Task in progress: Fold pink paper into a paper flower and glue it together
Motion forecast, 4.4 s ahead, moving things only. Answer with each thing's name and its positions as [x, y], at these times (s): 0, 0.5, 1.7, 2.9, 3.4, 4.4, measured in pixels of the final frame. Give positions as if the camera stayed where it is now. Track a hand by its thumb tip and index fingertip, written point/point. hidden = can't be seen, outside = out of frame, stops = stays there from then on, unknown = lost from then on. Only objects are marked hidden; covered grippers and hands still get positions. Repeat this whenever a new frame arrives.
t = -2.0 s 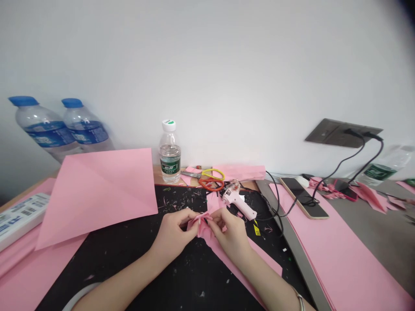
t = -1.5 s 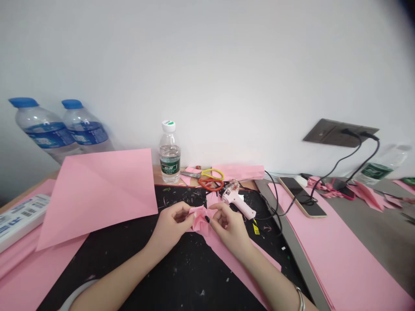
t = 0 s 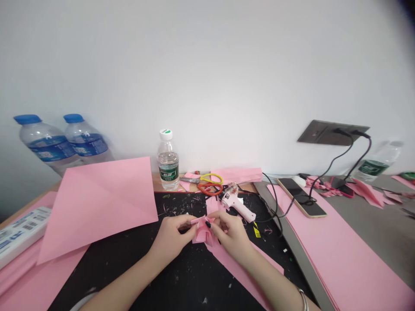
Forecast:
folded pink paper flower: [202, 230] [199, 218] stops
left hand: [198, 225]/[203, 225] [192, 215]/[194, 215] stops
right hand: [211, 222]/[207, 222] [208, 231]/[206, 210] [210, 226]/[204, 220] [212, 224]/[206, 220] [210, 223]/[206, 221] [209, 224]/[205, 222]

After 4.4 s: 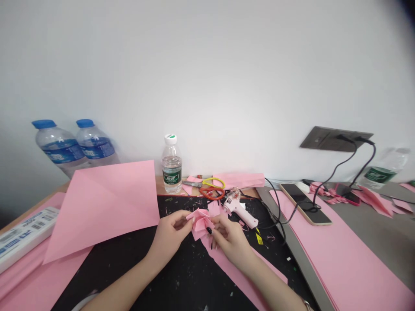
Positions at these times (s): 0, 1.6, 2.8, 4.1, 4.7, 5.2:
folded pink paper flower: [202, 223] [205, 224] [204, 223] [207, 231] stops
left hand: [195, 219]/[198, 219] [198, 223]/[197, 227] [197, 223]/[196, 227] [201, 229]/[204, 231] stops
right hand: [211, 229]/[207, 227] [216, 224]/[213, 232] [217, 225]/[218, 234] [216, 233]/[205, 228] stops

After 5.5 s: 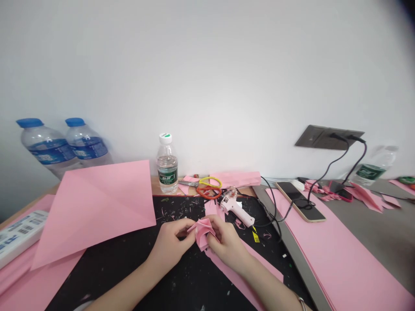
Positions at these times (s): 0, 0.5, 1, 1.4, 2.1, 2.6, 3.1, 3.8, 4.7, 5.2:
folded pink paper flower: [204, 232] [205, 231] [204, 236] [204, 237] [206, 234] [205, 236] [212, 230] [206, 236] [204, 243] [203, 245]
left hand: [197, 230]/[200, 234] [195, 221]/[198, 231] [197, 225]/[190, 244] [199, 223]/[191, 242] [196, 222]/[193, 238] [197, 224]/[191, 242] [203, 238]/[200, 249] [197, 234]/[191, 241] [199, 230]/[199, 243] [201, 227]/[197, 243]
right hand: [211, 235]/[200, 227] [212, 227]/[208, 226] [208, 233]/[205, 231] [206, 235]/[204, 232] [209, 232]/[206, 230] [208, 231]/[203, 231] [212, 225]/[206, 225] [211, 232]/[203, 233] [210, 241]/[201, 238] [210, 241]/[201, 239]

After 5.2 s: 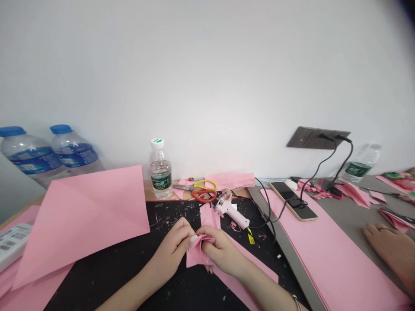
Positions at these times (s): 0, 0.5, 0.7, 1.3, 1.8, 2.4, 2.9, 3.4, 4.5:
folded pink paper flower: [198, 251] [199, 249] [199, 250] [201, 239] [194, 231] [197, 241] [197, 241] [196, 248] [199, 250]
left hand: [195, 233]/[191, 249] [195, 232]/[190, 248] [197, 231]/[190, 248] [197, 235]/[200, 216] [200, 234]/[202, 223] [202, 246]/[203, 233] [201, 240]/[203, 234] [202, 241]/[202, 240] [204, 247]/[202, 245]
right hand: [205, 246]/[196, 245] [206, 243]/[196, 242] [206, 245]/[196, 242] [206, 236]/[200, 230] [204, 234]/[204, 219] [205, 227]/[213, 239] [204, 228]/[213, 239] [202, 234]/[202, 233] [204, 232]/[206, 233]

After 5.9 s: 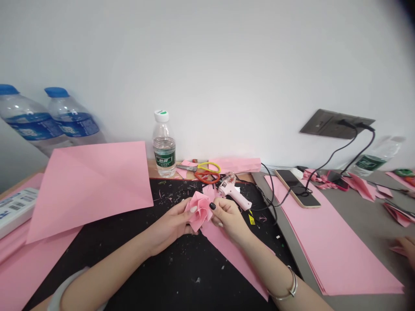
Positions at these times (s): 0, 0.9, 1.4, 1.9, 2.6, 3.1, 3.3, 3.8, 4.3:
folded pink paper flower: [200, 210] [204, 198] [211, 198] [249, 168] [245, 176] stops
square pink paper sheet with diagonal crease: [96, 185] [96, 185] [96, 185] [96, 185] [92, 185] [92, 184] [92, 187] [96, 208] [118, 245]
wide pink paper strip: [237, 247] [237, 247] [237, 247] [237, 247] [237, 247] [237, 247] [237, 247] [237, 247] [237, 257]
left hand: [198, 207]/[205, 206] [189, 202]/[202, 188] [188, 206]/[202, 189] [176, 191]/[179, 168] [147, 210]/[156, 200] [151, 200]/[160, 186] [141, 197]/[157, 190] [135, 223]/[153, 201] [167, 269]/[191, 258]
right hand: [211, 201]/[219, 217] [213, 204]/[210, 204] [217, 197]/[218, 193] [255, 170]/[253, 168] [260, 178]/[254, 174] [249, 181]/[242, 178] [254, 182]/[247, 179] [248, 197]/[241, 194] [231, 236]/[241, 230]

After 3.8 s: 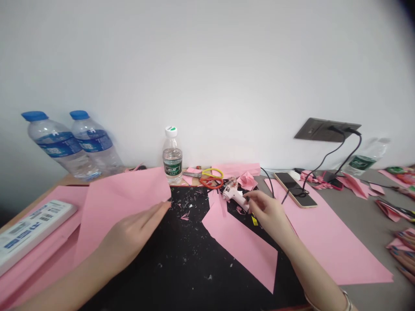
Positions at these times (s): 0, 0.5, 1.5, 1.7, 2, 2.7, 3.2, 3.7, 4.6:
square pink paper sheet with diagonal crease: [120, 216] [140, 249] stops
wide pink paper strip: [241, 243] [243, 254] [207, 218] [213, 213] [208, 219] [205, 214] [205, 215] [205, 201] [207, 214]
left hand: [153, 228]/[168, 208] [183, 268]/[203, 257] [186, 217]/[191, 213] [184, 213]/[188, 211] [182, 210]/[184, 193] [174, 208]/[183, 210] [172, 210]/[185, 206] [176, 208]/[173, 218] [189, 216]/[194, 216]
right hand: [250, 200]/[244, 198] [237, 236]/[245, 231] [228, 218]/[228, 216] [244, 209]/[243, 209] [237, 213]/[234, 199] [245, 209]/[233, 207] [239, 210]/[232, 207] [243, 211]/[247, 225] [228, 217]/[225, 209]

